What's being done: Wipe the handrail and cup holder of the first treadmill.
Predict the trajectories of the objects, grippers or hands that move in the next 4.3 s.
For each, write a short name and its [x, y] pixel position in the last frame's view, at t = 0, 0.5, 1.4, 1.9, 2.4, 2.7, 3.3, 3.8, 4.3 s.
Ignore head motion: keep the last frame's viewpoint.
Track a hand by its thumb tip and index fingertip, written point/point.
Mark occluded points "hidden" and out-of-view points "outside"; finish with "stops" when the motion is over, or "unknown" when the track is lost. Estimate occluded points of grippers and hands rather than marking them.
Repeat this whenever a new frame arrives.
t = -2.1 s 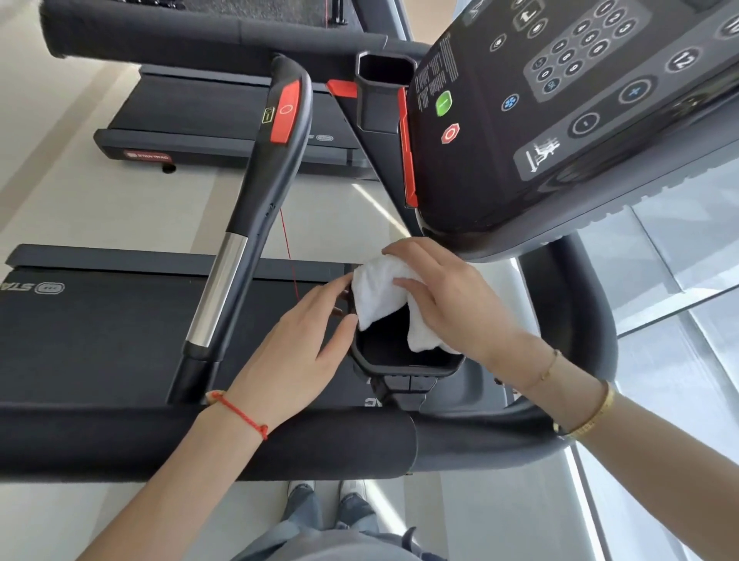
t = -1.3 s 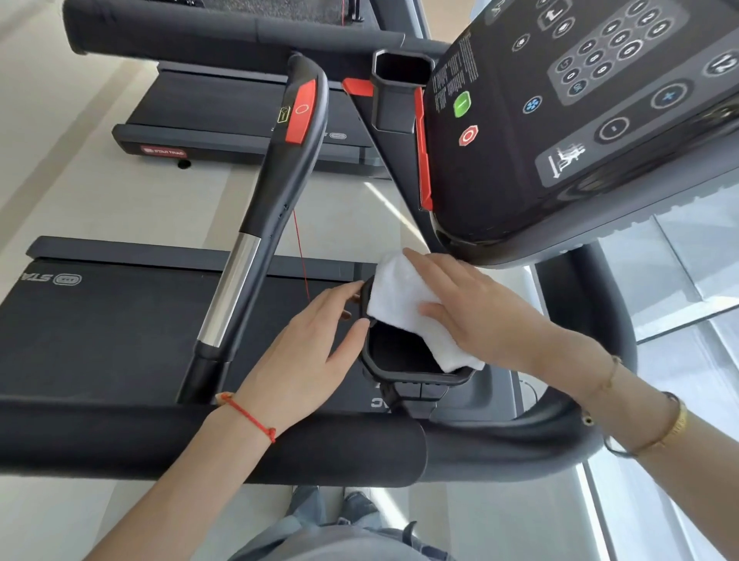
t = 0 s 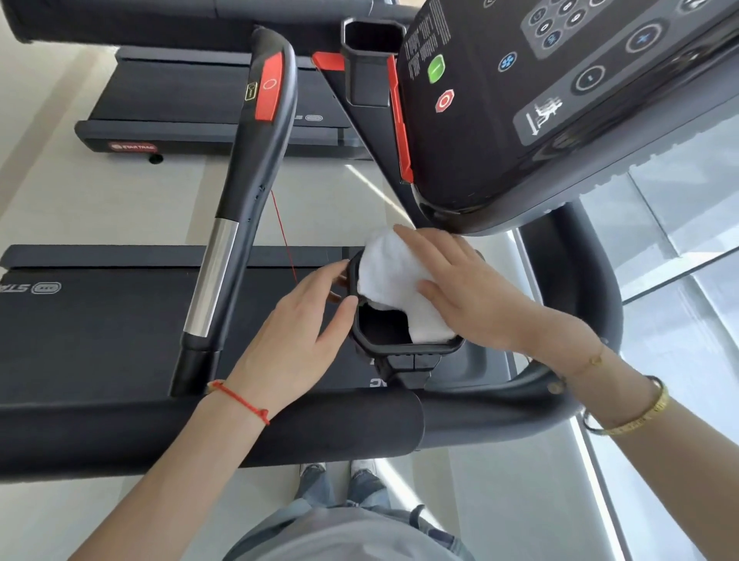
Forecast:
white cleaning cloth: [402, 281] [428, 284] [401, 277] [396, 278] [395, 277] [437, 292] [468, 324] [401, 365] [398, 364]
left hand: [351, 298]/[355, 260] [351, 300]/[357, 259] [354, 300]/[359, 263] [351, 297]/[355, 259] [353, 298]/[354, 254] [355, 296]/[357, 242] [354, 296]/[358, 243] [341, 287]/[356, 244] [344, 292]/[359, 247]
right hand: [419, 281]/[401, 223] [432, 303]/[443, 271] [421, 290]/[412, 237] [415, 283]/[399, 235] [411, 273]/[395, 230] [439, 304]/[456, 272] [474, 337]/[471, 336] [398, 371]/[404, 343] [382, 355]/[416, 354]

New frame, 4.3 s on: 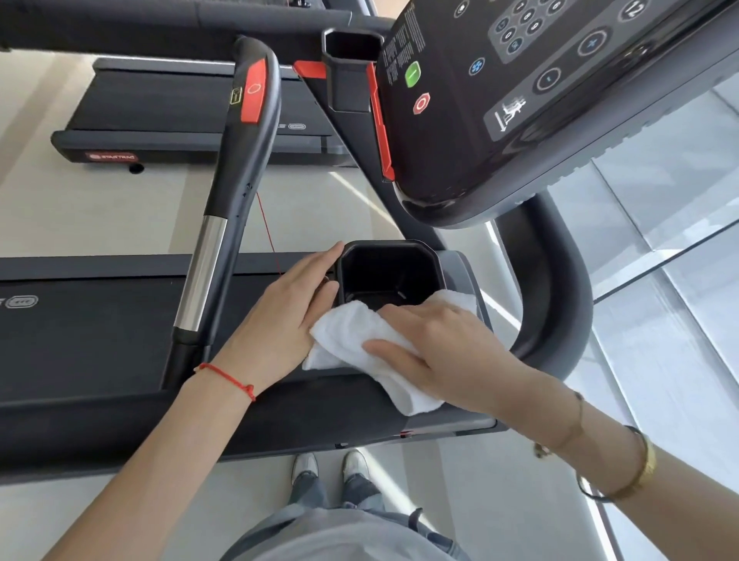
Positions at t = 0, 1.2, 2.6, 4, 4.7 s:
white cleaning cloth: [383, 349] [448, 282] [381, 274] [406, 280] [397, 278]
right hand: [368, 340]/[401, 340] [467, 276]/[470, 228] [380, 265]/[348, 218] [410, 281]/[406, 219] [392, 271]/[374, 219]

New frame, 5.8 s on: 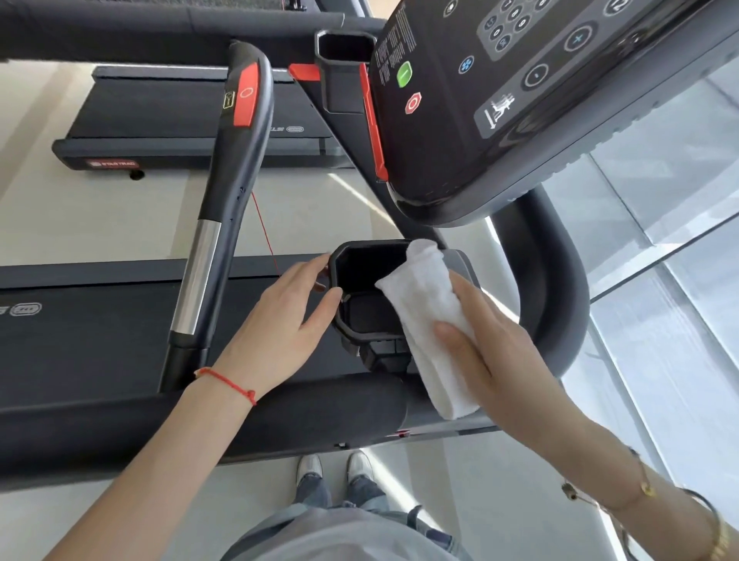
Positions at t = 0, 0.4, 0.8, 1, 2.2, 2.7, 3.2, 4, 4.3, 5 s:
white cleaning cloth: [432, 324] [376, 345] [379, 342] [376, 346] [399, 288] [363, 268] [360, 272] [399, 281] [406, 274] [382, 347]
left hand: [338, 289]/[338, 250] [319, 276]/[333, 250] [323, 281]/[334, 249] [324, 281]/[335, 251] [333, 289]/[333, 247] [334, 288]/[337, 260] [334, 289]/[339, 261] [335, 291]/[335, 249] [336, 290]/[332, 250] [307, 284]/[318, 252]
right hand: [436, 320]/[429, 273] [354, 339]/[369, 322] [362, 333]/[387, 326] [367, 338]/[395, 335] [406, 271]/[407, 226] [359, 251]/[337, 225] [353, 254]/[333, 224] [406, 285]/[404, 225] [405, 266]/[411, 222] [369, 349]/[364, 294]

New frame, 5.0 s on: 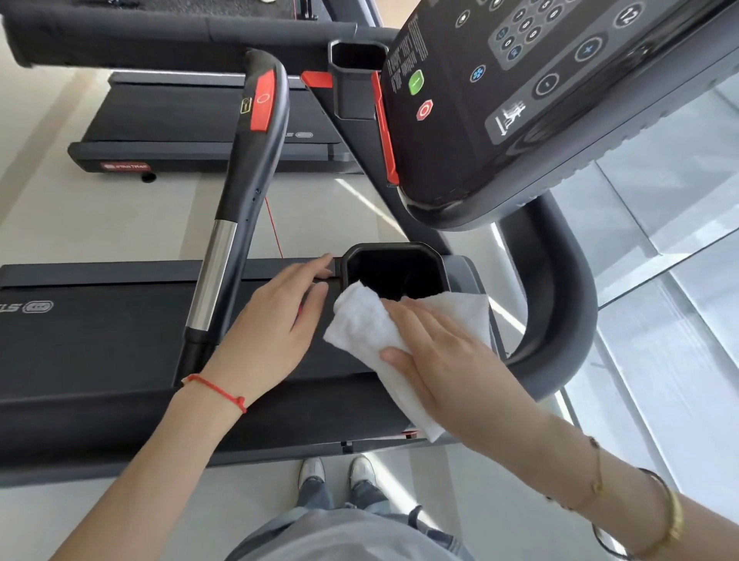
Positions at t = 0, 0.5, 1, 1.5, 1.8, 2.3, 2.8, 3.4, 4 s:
white cleaning cloth: [393, 347] [370, 330] [421, 321] [406, 286] [374, 265] [372, 270] [381, 269] [417, 296] [388, 325]
left hand: [319, 285]/[330, 253] [312, 277]/[326, 258] [351, 290]/[343, 245] [351, 293]/[344, 252] [351, 292]/[349, 262] [352, 292]/[350, 271] [352, 292]/[347, 261] stops
right hand: [380, 348]/[375, 295] [362, 327]/[365, 298] [427, 308]/[431, 264] [423, 272]/[400, 240] [384, 254]/[361, 215] [379, 268]/[359, 228] [391, 273]/[365, 236] [423, 284]/[409, 246] [389, 332]/[365, 305]

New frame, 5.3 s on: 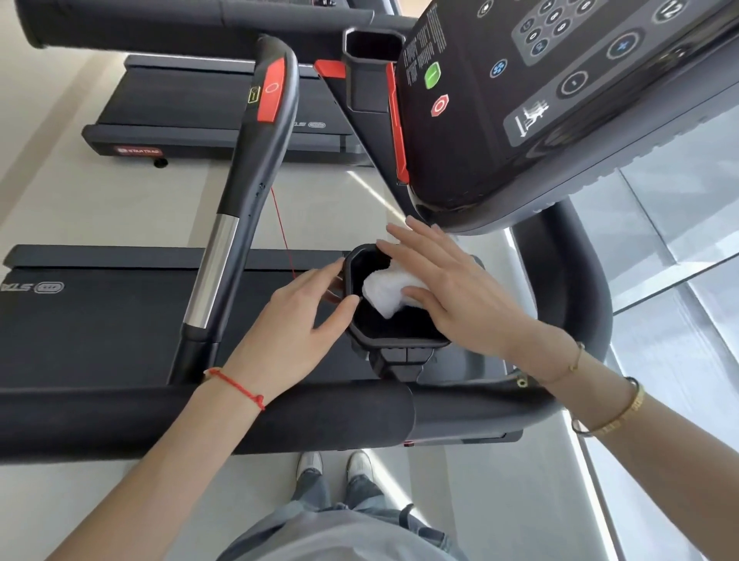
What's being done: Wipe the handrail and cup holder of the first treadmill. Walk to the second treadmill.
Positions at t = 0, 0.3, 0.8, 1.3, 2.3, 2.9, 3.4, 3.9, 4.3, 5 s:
white cleaning cloth: [398, 287] [389, 280] [384, 280] [465, 345] [280, 437] outside outside outside outside outside
left hand: [353, 298]/[351, 254] [354, 297]/[352, 255] [353, 298]/[355, 257] [342, 322]/[344, 273] [28, 415]/[61, 384] outside outside outside unknown
right hand: [411, 284]/[386, 242] [401, 281]/[381, 232] [387, 275]/[382, 226] [482, 337]/[451, 292] [224, 447]/[267, 377] outside outside outside outside outside

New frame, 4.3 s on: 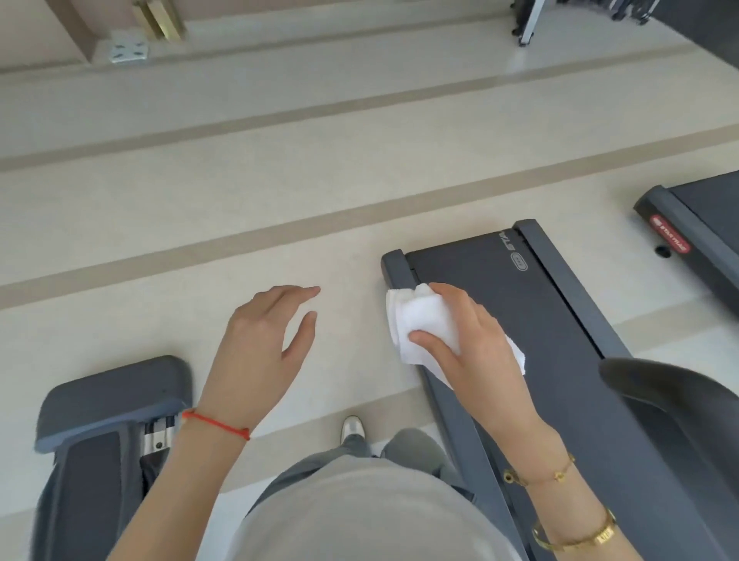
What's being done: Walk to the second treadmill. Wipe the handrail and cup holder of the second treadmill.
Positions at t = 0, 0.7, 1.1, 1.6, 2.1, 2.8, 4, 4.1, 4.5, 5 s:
white cleaning cloth: [436, 333] [423, 108] [434, 53] outside outside outside outside outside outside outside
left hand: [307, 317]/[314, 294] [340, 93]/[345, 86] [364, 33]/[369, 30] outside outside outside outside outside outside outside
right hand: [416, 330]/[427, 290] [410, 103]/[421, 86] [424, 49]/[434, 37] outside outside outside outside outside outside outside

